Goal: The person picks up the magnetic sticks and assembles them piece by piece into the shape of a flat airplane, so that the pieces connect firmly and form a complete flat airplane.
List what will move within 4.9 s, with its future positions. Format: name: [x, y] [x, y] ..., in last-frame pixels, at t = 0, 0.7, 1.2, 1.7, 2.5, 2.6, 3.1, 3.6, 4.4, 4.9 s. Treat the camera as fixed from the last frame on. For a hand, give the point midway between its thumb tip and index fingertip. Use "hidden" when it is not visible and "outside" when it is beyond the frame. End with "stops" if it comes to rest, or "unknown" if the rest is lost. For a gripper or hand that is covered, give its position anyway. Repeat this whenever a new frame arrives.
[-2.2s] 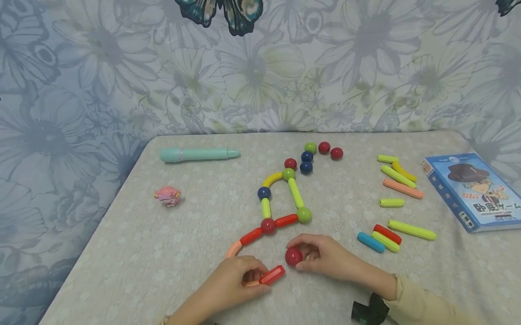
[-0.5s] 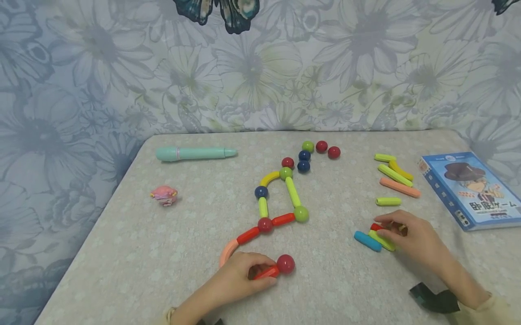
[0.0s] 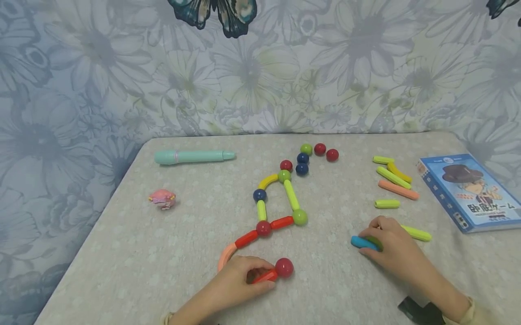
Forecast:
short blue magnetic stick: [364, 244] [307, 287] [298, 288] [298, 290] [298, 290] [298, 290] [298, 290] [298, 290] [299, 283] [299, 282]
dark blue magnetic ball: [302, 170] [302, 170] [302, 170] [302, 170] [298, 169] [298, 169] [307, 175] [337, 257] [323, 299] [318, 303]
left hand: [271, 279] [271, 275] [271, 273] [271, 273] [270, 277] [270, 277] [270, 277] [277, 270] [281, 266] [282, 265]
right hand: [352, 245] [298, 285] [288, 287] [306, 266] [295, 166] [293, 168] [303, 177] [329, 254] [317, 298] [311, 302]

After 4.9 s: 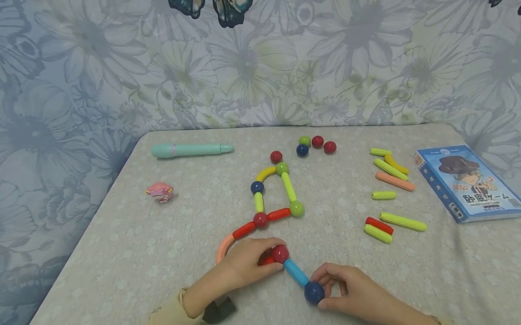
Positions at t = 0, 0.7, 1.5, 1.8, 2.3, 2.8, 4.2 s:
red magnetic ball: [280, 254] hidden hidden hidden hidden hidden [265, 238]
short blue magnetic stick: [296, 273] [297, 277] [293, 275] [293, 275] [293, 275] [290, 273] [285, 270]
dark blue magnetic ball: [314, 292] [311, 291] [308, 292] [308, 292] [308, 292] [305, 289] [295, 280]
curved yellow magnetic stick: [395, 165] [395, 165] [395, 165] [395, 165] [393, 164] [377, 174] [323, 284]
left hand: [279, 257] [292, 282] [292, 278] [291, 278] [290, 278] [287, 275] [287, 279]
right hand: [307, 292] [305, 291] [361, 219] [371, 173] [389, 166] [369, 180] [316, 285]

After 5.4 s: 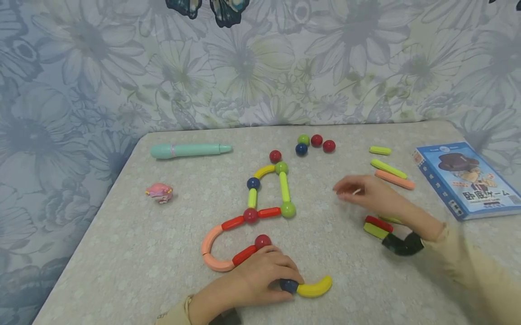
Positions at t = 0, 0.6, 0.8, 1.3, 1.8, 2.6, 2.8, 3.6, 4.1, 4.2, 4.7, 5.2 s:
curved yellow magnetic stick: [317, 290] [317, 290] [317, 290] [317, 290] [319, 290] [316, 301] stops
red magnetic ball: [329, 146] [329, 144] [329, 147] [336, 222] [337, 266] [338, 284] [332, 282] stops
long lime green magnetic stick: [392, 219] [392, 219] [392, 219] [392, 219] [392, 219] [392, 219] [392, 219] [392, 219] [392, 219] [392, 219] [402, 217] [362, 225]
left hand: [292, 291] [297, 293] [297, 293] [297, 293] [297, 292] [299, 299] [302, 305] stops
right hand: [330, 194] [323, 143] [324, 146] [329, 218] [329, 263] [331, 280] [327, 279] [374, 198] [385, 187] [382, 180] [389, 213] [353, 222]

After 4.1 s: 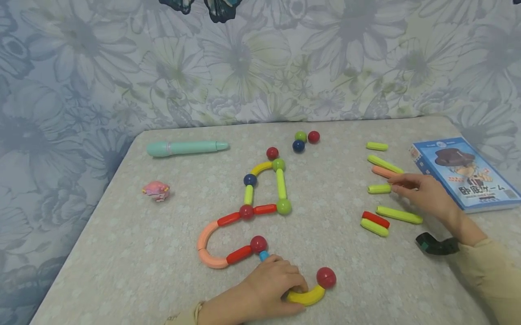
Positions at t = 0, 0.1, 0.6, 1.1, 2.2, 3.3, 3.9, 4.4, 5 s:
short blue magnetic stick: [265, 256] [265, 256] [265, 256] [265, 256] [265, 256] [269, 269] stops
long lime green magnetic stick: [400, 215] [400, 215] [397, 212] [356, 221] [309, 242] [310, 254] stops
red magnetic ball: [273, 153] [273, 153] [273, 153] [273, 153] [273, 153] [273, 153] [271, 154] [299, 171] [297, 220]
left hand: [299, 303] [300, 302] [300, 302] [301, 302] [254, 245] [253, 250] stops
right hand: [382, 183] [379, 176] [386, 209] [350, 218] [298, 239] [300, 231] [264, 152] [288, 171] [287, 220]

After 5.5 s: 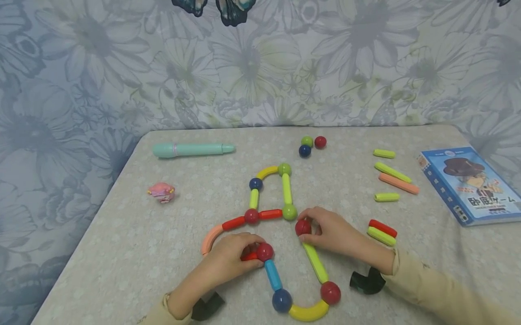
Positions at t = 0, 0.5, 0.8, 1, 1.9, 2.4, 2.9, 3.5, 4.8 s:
magnetic stick and ball assembly: [252, 217] [252, 217] [252, 217] [252, 217] [252, 217] [252, 217] [254, 207] [254, 198] [254, 198]
red magnetic ball: [265, 252] [265, 252] [265, 252] [265, 252] [265, 252] [265, 252] [266, 242] [267, 234] [267, 232]
short blue magnetic stick: [274, 274] [274, 274] [274, 274] [274, 274] [274, 274] [274, 274] [274, 265] [275, 253] [275, 254]
dark blue magnetic ball: [282, 301] [282, 301] [282, 301] [282, 301] [282, 301] [282, 301] [283, 289] [283, 276] [282, 276]
curved yellow magnetic stick: [310, 312] [310, 312] [310, 312] [310, 312] [310, 312] [310, 312] [311, 300] [310, 285] [310, 288]
red magnetic ball: [331, 292] [331, 292] [331, 292] [331, 292] [331, 292] [331, 292] [330, 278] [328, 266] [330, 271]
long lime green magnetic stick: [316, 262] [316, 260] [317, 260] [317, 260] [316, 262] [317, 262] [316, 248] [315, 237] [317, 241]
red magnetic ball: [304, 227] [301, 229] [298, 233] [298, 233] [302, 232] [303, 231] [303, 218] [301, 211] [301, 212]
right hand: [292, 231] [291, 236] [294, 235] [295, 235] [295, 237] [295, 235] [295, 223] [296, 215] [380, 230]

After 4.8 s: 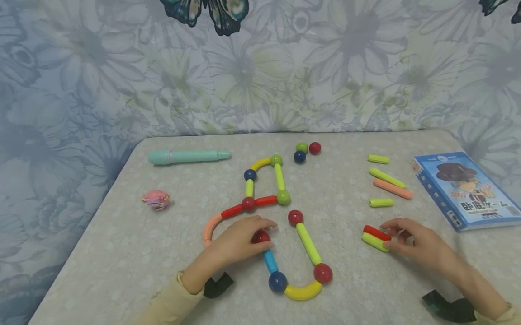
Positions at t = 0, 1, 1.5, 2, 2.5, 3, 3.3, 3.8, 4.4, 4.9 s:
long peach magnetic stick: [392, 189] [392, 189] [392, 188] [392, 189] [369, 193] [331, 207] [325, 209] [324, 212] stops
short red magnetic stick: [377, 233] [378, 229] [379, 230] [379, 230] [379, 230] [379, 230] [379, 230] [379, 230] [377, 229] [375, 220]
left hand: [268, 236] [289, 220] [288, 222] [287, 222] [287, 222] [287, 221] [287, 221] [288, 221] [288, 223] [263, 232]
right hand: [374, 235] [375, 223] [393, 190] [392, 192] [369, 197] [332, 203] [324, 204] [325, 207] [372, 229] [369, 223]

